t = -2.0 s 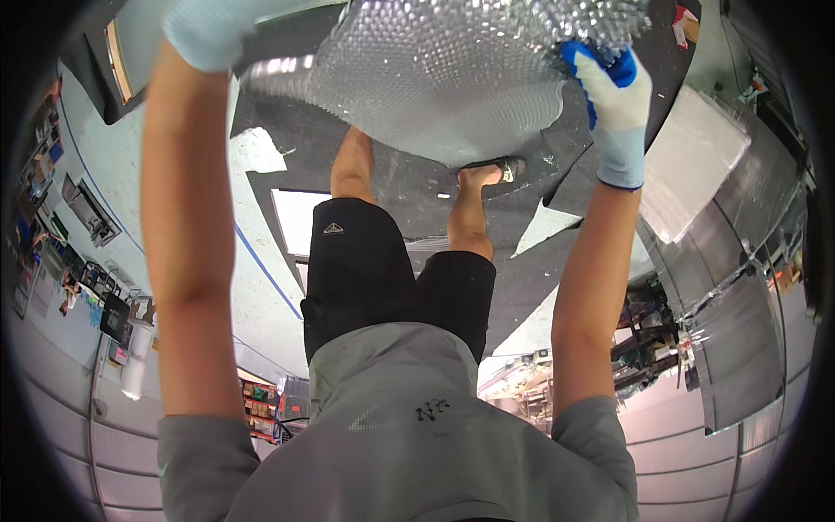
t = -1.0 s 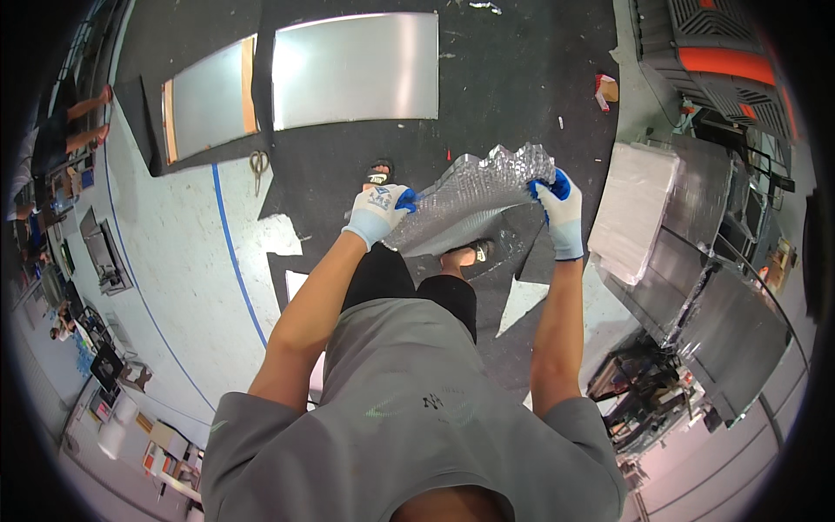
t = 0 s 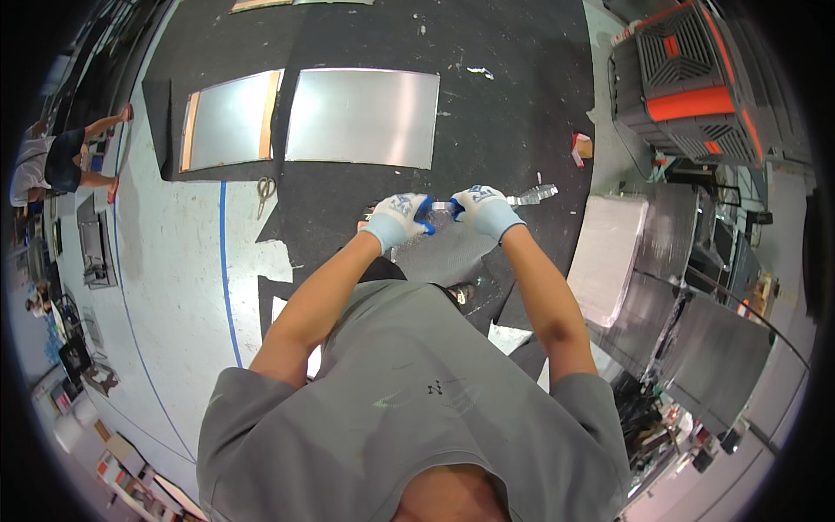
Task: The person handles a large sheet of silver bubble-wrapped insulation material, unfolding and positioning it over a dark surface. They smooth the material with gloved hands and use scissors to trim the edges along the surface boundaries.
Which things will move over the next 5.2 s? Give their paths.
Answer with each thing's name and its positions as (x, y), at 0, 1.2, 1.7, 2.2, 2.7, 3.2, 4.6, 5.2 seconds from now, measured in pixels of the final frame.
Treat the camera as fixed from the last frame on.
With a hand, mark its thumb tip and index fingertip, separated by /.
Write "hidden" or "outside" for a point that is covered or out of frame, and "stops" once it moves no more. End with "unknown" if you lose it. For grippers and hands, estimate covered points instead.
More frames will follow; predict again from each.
large silver honeycomb mesh sheet: (450, 232) (467, 232) (470, 233) (478, 241) (473, 230) (451, 226) (440, 218) (380, 183)
left hand: (426, 219)/(423, 208) (441, 184)/(436, 169) (443, 172)/(433, 168) (481, 207)/(473, 188) (470, 171)/(459, 162) (451, 178)/(437, 167) (393, 184)/(385, 170) (297, 153)/(292, 150)
right hand: (464, 218)/(458, 211) (514, 199)/(509, 187) (520, 195)/(516, 182) (522, 197)/(517, 182) (527, 183)/(524, 166) (486, 165)/(476, 139) (506, 150)/(501, 141) (408, 92)/(409, 84)

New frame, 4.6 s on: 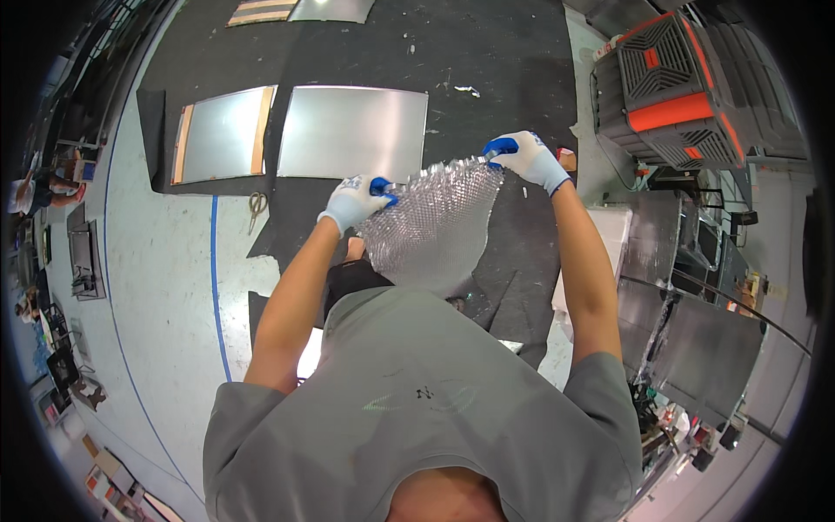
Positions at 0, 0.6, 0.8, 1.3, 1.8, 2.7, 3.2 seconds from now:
large silver honeycomb mesh sheet: (433, 228) (373, 196) (352, 171) (360, 170) (357, 151) (374, 168) (373, 165)
left hand: (388, 196)/(379, 183) (293, 166)/(287, 164) (266, 130)/(262, 130) (281, 147)/(274, 141) (283, 124)/(283, 121) (348, 120)/(341, 113) (341, 134)/(336, 128)
right hand: (495, 162)/(490, 154) (401, 109)/(401, 101) (368, 58)/(366, 54) (376, 60)/(373, 58) (407, 43)/(406, 38) (430, 62)/(428, 53) (426, 65)/(424, 56)

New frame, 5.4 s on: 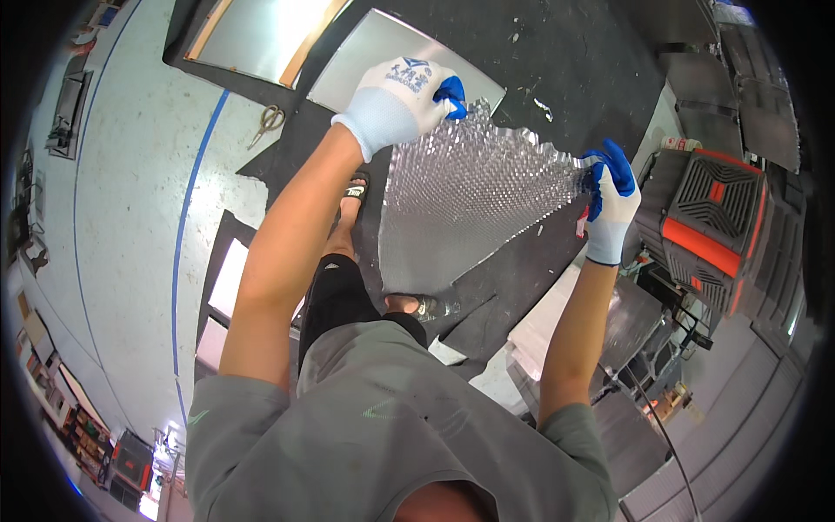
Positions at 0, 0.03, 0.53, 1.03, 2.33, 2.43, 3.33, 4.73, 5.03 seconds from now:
large silver honeycomb mesh sheet: (467, 198) (467, 198) (464, 203) (467, 200) (470, 226) (468, 232) (437, 183) (493, 90) (409, 133)
left hand: (447, 107)/(444, 94) (447, 101)/(444, 91) (420, 104)/(430, 74) (438, 100)/(437, 93) (499, 134)/(498, 116) (490, 105)/(488, 87) (353, 96)/(351, 78) (401, 106)/(418, 89) (278, 74)/(309, 35)
right hand: (601, 163)/(606, 144) (601, 163)/(606, 145) (596, 166)/(601, 147) (605, 170)/(611, 152) (593, 183)/(598, 159) (580, 181)/(585, 158) (517, 90)/(516, 69) (524, 214)/(569, 182) (471, 124)/(491, 96)

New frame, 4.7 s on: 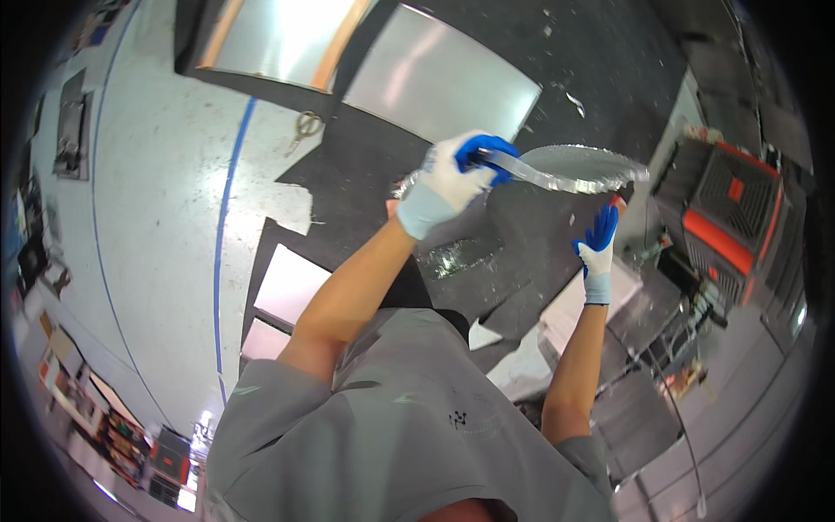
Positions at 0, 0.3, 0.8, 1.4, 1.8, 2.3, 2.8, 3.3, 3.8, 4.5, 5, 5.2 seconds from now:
large silver honeycomb mesh sheet: (574, 167) (490, 188) (187, 165) hidden hidden hidden hidden hidden hidden hidden hidden hidden
left hand: (492, 173)/(505, 154) (410, 184)/(436, 137) (117, 187)/(113, 171) (210, 189)/(227, 188) (213, 155)/(237, 151) (143, 121)/(158, 119) (225, 119)/(236, 128) (140, 108)/(150, 112) (175, 63)/(202, 71) (137, 89)/(140, 97) (131, 122)/(137, 128) (135, 95)/(137, 102)
right hand: (573, 240)/(610, 207) (529, 156)/(546, 126) (242, 182)/(254, 151) unknown

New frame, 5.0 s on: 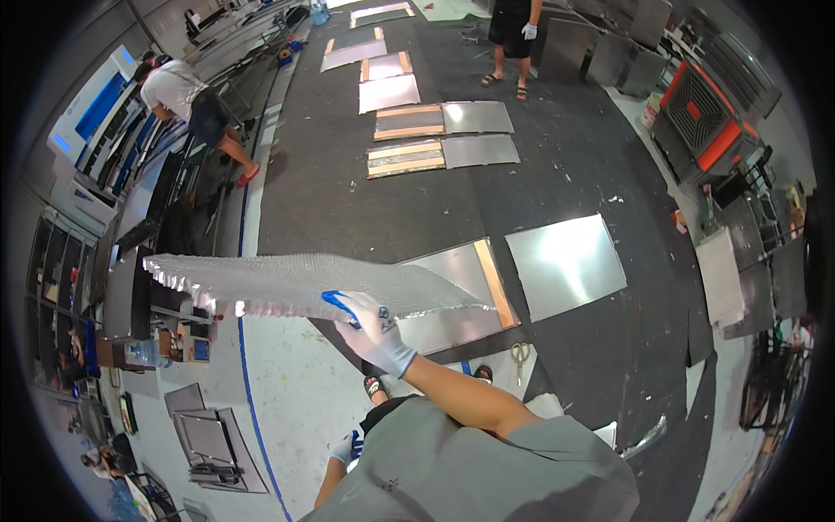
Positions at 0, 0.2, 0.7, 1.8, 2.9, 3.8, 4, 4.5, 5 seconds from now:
large silver honeycomb mesh sheet: (294, 284) (249, 285) (200, 252) (321, 167) (428, 294) hidden hidden hidden hidden
left hand: (352, 428)/(359, 432) (335, 405)/(340, 410) (285, 341)/(281, 335) (253, 277)/(254, 266) (358, 313)/(356, 297) (385, 307)/(384, 303) (376, 389)/(374, 385) (376, 446)/(375, 449) (454, 478)/(446, 474)
right hand: (341, 320)/(332, 296) (296, 318)/(295, 298) (207, 299)/(210, 267) (329, 289)/(348, 272) (455, 317)/(456, 315) (449, 272)/(459, 269) (468, 395)/(471, 397) (522, 498)/(524, 501) (571, 473)/(576, 486)

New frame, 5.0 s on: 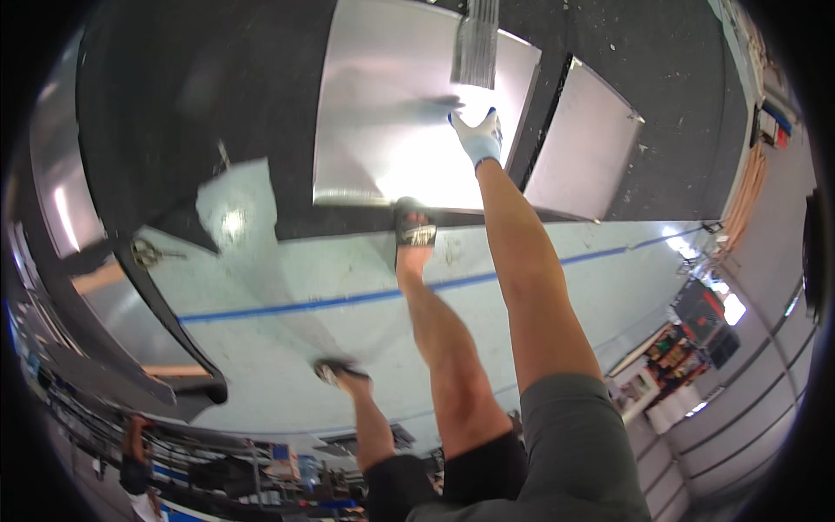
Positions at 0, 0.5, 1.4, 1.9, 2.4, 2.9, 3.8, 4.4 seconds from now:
narrow expandable silver honeycomb strip: (479, 33) (479, 33) hidden hidden hidden hidden hidden outside
left hand: (343, 365)/(342, 357) (313, 326)/(305, 316) (148, 348)/(170, 332) unknown
right hand: (449, 117)/(496, 108) (419, 122)/(457, 115) (217, 71)/(223, 102) unknown

